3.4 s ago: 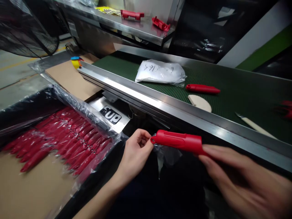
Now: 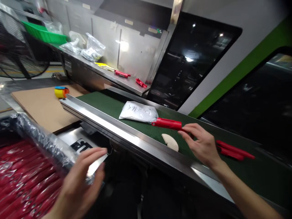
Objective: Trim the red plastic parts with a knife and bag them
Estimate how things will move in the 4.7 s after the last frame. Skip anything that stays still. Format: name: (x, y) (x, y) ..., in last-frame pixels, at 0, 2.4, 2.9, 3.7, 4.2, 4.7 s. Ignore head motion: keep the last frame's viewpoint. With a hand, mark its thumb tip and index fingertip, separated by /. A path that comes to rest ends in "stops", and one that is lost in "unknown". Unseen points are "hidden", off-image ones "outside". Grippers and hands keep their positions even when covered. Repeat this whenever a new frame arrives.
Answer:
red plastic part: (167, 124) hidden hidden (134, 194) (137, 199) (139, 211)
small clear plastic bag: hidden hidden (154, 125) (150, 190) (154, 198) (152, 204)
right hand: (182, 133)/(180, 132) (146, 118)/(148, 118) (152, 120)/(149, 121) (153, 191)/(150, 191) (155, 201)/(155, 210) (159, 201)/(158, 207)

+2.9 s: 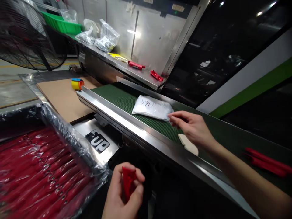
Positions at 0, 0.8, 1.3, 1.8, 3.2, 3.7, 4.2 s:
red plastic part: hidden (149, 197) (153, 203) (155, 215) (147, 203) (172, 206) outside
small clear plastic bag: (173, 123) (168, 196) (171, 204) (169, 210) (173, 201) outside (162, 189)
right hand: (171, 118)/(167, 118) (172, 198)/(167, 196) (172, 208)/(172, 216) (177, 208)/(175, 213) (174, 214)/outside outside outside

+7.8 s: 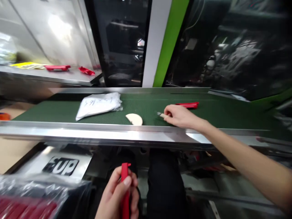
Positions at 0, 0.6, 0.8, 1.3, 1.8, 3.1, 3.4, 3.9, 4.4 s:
red plastic part: (125, 190) (124, 212) (124, 213) (124, 215) (123, 214) outside outside outside outside
cream-handled trimming knife: (168, 117) (146, 169) (145, 171) (148, 173) (147, 191) (141, 184) (140, 182) (149, 174) (144, 188)
left hand: (128, 170)/(130, 176) (124, 179)/(133, 181) (124, 180)/(134, 184) (125, 181)/(135, 185) (122, 179)/(129, 182) (123, 190)/(121, 187) (124, 193)/(122, 189) (123, 207)/(125, 207) (118, 204)/(124, 202)
right hand: (166, 117)/(168, 117) (154, 175)/(137, 168) (153, 178)/(136, 168) (154, 178)/(137, 169) (155, 197)/(137, 190) (151, 186)/(133, 179) (150, 187)/(129, 178) (156, 174)/(141, 166) (149, 192)/(130, 186)

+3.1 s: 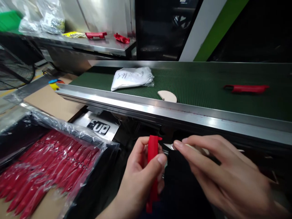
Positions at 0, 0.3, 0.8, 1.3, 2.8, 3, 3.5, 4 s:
red plastic part: (152, 172) (154, 173) (155, 181) (155, 178) (152, 195) (153, 198) (164, 210) (140, 153)
cream-handled trimming knife: (194, 150) (192, 148) (207, 142) (197, 154) (197, 152) (197, 152) (230, 142) (173, 183)
left hand: (165, 151)/(159, 149) (167, 154)/(160, 151) (169, 164)/(166, 166) (162, 160)/(169, 161) (151, 164)/(177, 186) (153, 166)/(181, 193) (164, 181)/(190, 214) (134, 129)/(147, 125)
right hand: (194, 157)/(175, 145) (191, 158)/(173, 143) (202, 149)/(188, 134) (193, 161)/(175, 149) (195, 164)/(174, 161) (191, 164)/(176, 162) (210, 150)/(201, 143) (169, 196)/(152, 186)

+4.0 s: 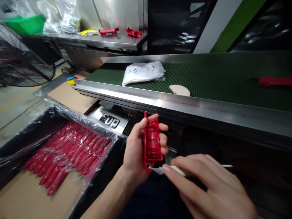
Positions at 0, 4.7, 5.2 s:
red plastic part: (152, 141) hidden (138, 139)
cream-handled trimming knife: (187, 170) hidden (235, 94)
small clear plastic bag: hidden (150, 59) (152, 140)
right hand: (182, 181)/(165, 171) (153, 59)/(154, 59) (156, 141)/(162, 146)

